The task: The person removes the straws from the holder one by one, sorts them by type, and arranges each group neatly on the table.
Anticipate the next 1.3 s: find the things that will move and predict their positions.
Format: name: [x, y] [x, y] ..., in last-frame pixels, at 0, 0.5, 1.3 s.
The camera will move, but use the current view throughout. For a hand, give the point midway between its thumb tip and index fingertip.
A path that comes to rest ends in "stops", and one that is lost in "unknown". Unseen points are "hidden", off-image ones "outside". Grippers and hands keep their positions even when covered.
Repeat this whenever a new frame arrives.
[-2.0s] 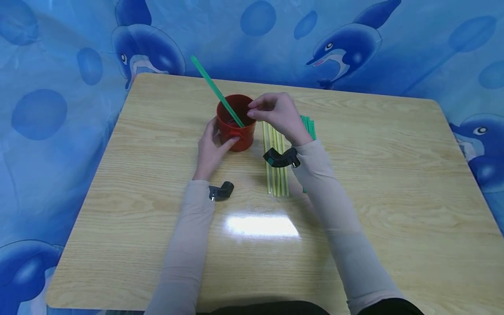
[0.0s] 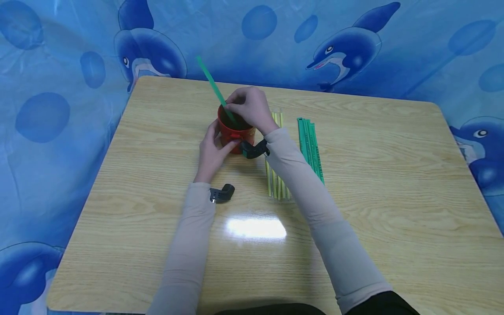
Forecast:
green wrapped straw: [220, 98] [223, 92] [253, 64]
right hand: [229, 105] [230, 100] [256, 73]

